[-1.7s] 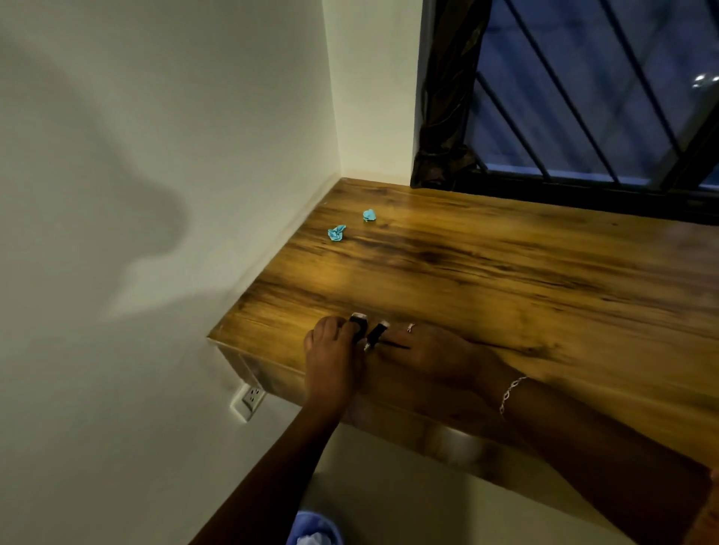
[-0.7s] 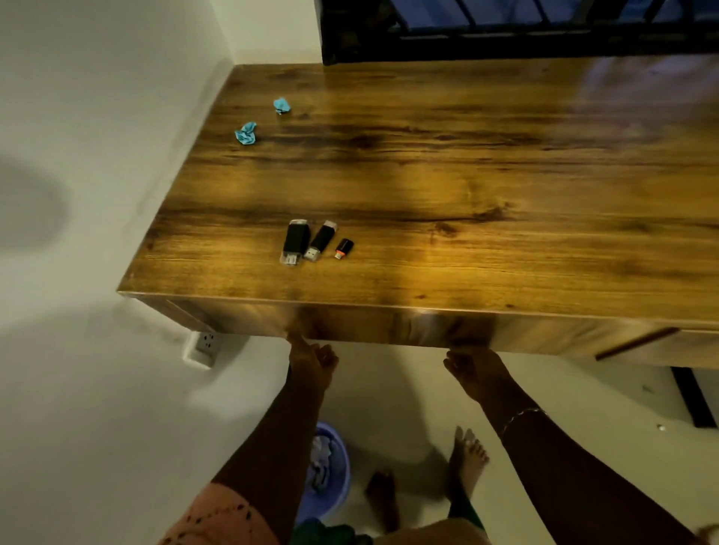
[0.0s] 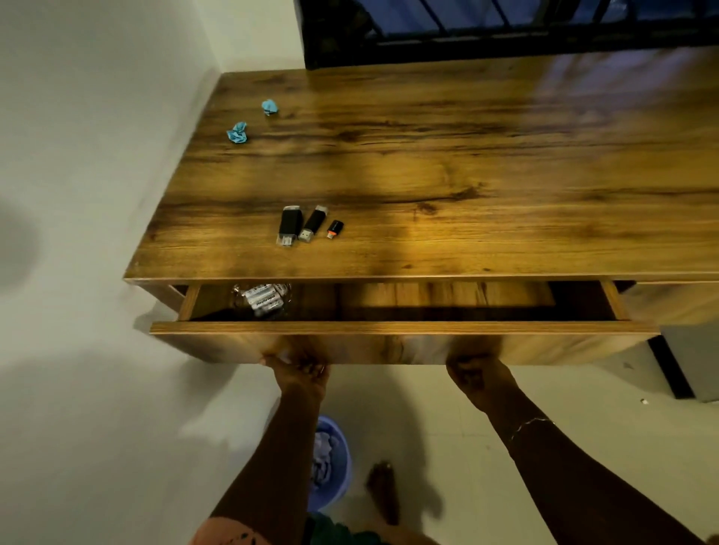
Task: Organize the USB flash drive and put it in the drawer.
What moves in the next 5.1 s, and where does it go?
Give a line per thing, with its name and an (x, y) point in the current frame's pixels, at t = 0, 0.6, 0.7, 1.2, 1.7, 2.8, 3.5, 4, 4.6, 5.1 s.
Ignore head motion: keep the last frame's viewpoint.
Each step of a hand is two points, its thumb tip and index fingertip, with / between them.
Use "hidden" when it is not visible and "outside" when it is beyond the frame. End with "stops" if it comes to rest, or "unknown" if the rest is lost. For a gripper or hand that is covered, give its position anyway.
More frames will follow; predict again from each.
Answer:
wooden desk drawer: (399, 331) (403, 378) (404, 379) (397, 372) stops
wide black USB drive: (290, 225) (290, 225) (290, 225) (290, 225) (290, 225) (279, 227) (290, 382) (289, 397) stops
slim black USB drive: (313, 222) (313, 222) (313, 222) (313, 222) (313, 222) (313, 221) (324, 384) (316, 397) (310, 394) (310, 394)
left hand: (265, 350)/(308, 348) (253, 451)/(297, 430) (255, 455)/(299, 440) (214, 454)/(199, 453) (273, 335)/(247, 305) (294, 256)/(285, 200) (301, 405)/(306, 340) (299, 416)/(305, 349) (315, 344)/(296, 303) (339, 302)/(311, 244)
right hand: (459, 368)/(459, 350) (475, 471)/(474, 449) (478, 476)/(477, 462) (475, 476)/(492, 448) (406, 370)/(439, 303) (306, 239)/(307, 203) (320, 402)/(313, 369) (317, 409)/(309, 379) (320, 328)/(316, 318) (337, 239)/(333, 240)

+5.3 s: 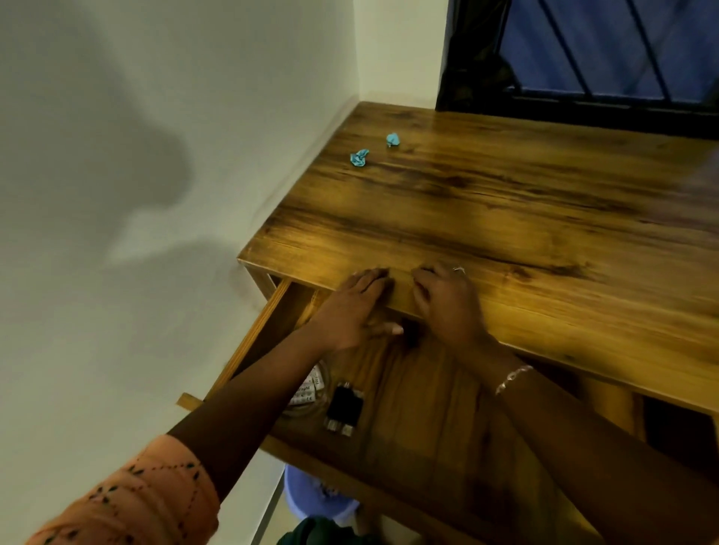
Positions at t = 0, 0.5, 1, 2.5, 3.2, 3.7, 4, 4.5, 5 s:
wooden desk drawer: (433, 438) (433, 438) (433, 438) (446, 476) (470, 363) (465, 354) (455, 359) stops
tiny black and red USB drive: (411, 293) (389, 355) (363, 427) hidden hidden hidden hidden hidden hidden
left hand: (400, 327)/(384, 275) (361, 349)/(347, 312) (356, 390)/(343, 356) (428, 428)/(425, 362) (435, 345)/(442, 311) (441, 323)/(441, 308) (444, 326)/(442, 308) (468, 314)/(456, 290) (513, 392)/(503, 361)
right hand: (414, 291)/(413, 288) (369, 436)/(366, 430) (371, 412)/(364, 394) (410, 443)/(439, 379) (440, 351)/(458, 318) (442, 336)/(458, 309) (445, 340)/(456, 308) (454, 326)/(476, 282) (501, 394)/(543, 364)

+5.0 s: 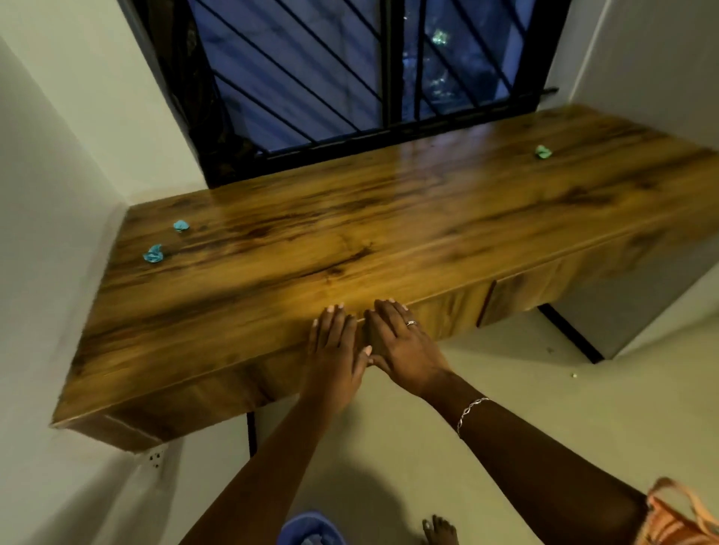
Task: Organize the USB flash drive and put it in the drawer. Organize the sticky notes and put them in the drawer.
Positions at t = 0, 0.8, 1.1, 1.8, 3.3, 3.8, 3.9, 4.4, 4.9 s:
green sticky note pad: hidden hidden outside outside outside outside outside outside (317, 347)
green sticky note pad: hidden hidden outside outside outside outside outside outside (424, 359)
left hand: (374, 350)/(360, 337) outside/(613, 515) outside outside outside outside outside (703, 540)/(692, 494) (286, 356)/(279, 329)
right hand: (371, 359)/(382, 320) outside outside outside outside outside outside outside (449, 367)/(448, 354)

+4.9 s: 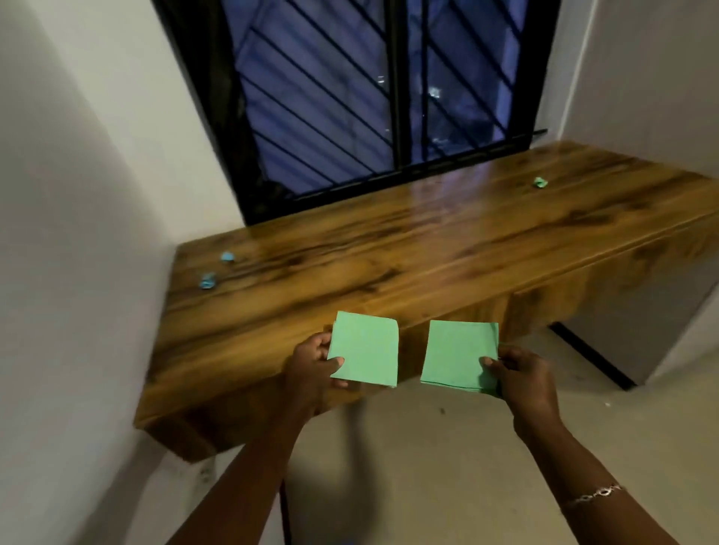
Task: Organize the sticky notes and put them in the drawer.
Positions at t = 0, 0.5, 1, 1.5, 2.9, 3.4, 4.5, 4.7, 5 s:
green sticky note pad: (364, 348) (214, 351) (185, 362) (163, 370) hidden hidden hidden hidden hidden
green sticky note pad: (461, 355) (298, 329) (254, 338) (236, 345) hidden hidden hidden hidden hidden
left hand: (337, 358)/(328, 336) (196, 362)/(184, 348) (225, 368)/(230, 397) (206, 379)/(204, 372) (675, 531)/(675, 473) outside outside outside outside
right hand: (483, 361)/(481, 351) (306, 327)/(311, 323) (227, 388)/(248, 343) (225, 406)/(222, 349) outside/(709, 506) unknown

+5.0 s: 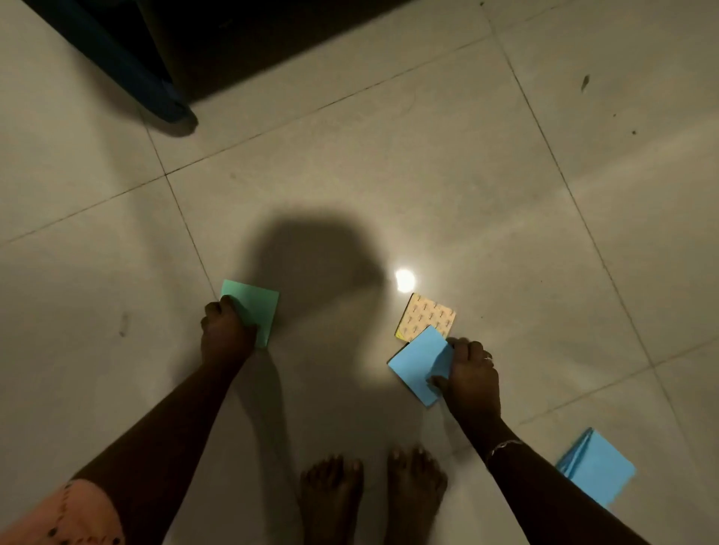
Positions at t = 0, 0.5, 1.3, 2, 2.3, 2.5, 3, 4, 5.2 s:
green sticky note pad: (249, 311) (302, 339) (328, 346) (287, 505) hidden hidden hidden hidden hidden
blue sticky note pad: (422, 365) (427, 357) (424, 351) outside hidden hidden hidden hidden hidden
left hand: (254, 329)/(225, 307) (225, 325)/(218, 329) (309, 370)/(309, 325) (149, 483)/(209, 440) unknown
right hand: (427, 401)/(449, 358) (461, 361)/(455, 343) (457, 349)/(451, 339) unknown

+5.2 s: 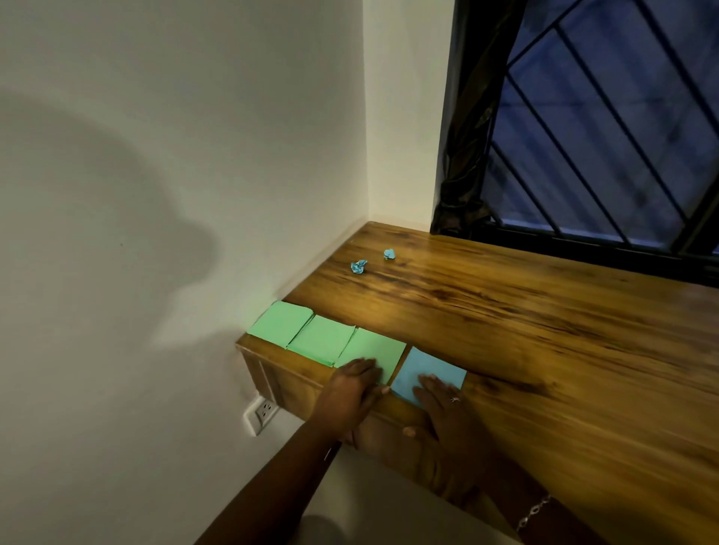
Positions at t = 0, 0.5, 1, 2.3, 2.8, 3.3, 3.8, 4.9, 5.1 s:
left hand: (389, 386)/(382, 373) (386, 383)/(381, 366) (470, 457)/(452, 432) unknown
right hand: (407, 407)/(417, 395) (405, 400)/(419, 397) (484, 496)/(506, 463) unknown

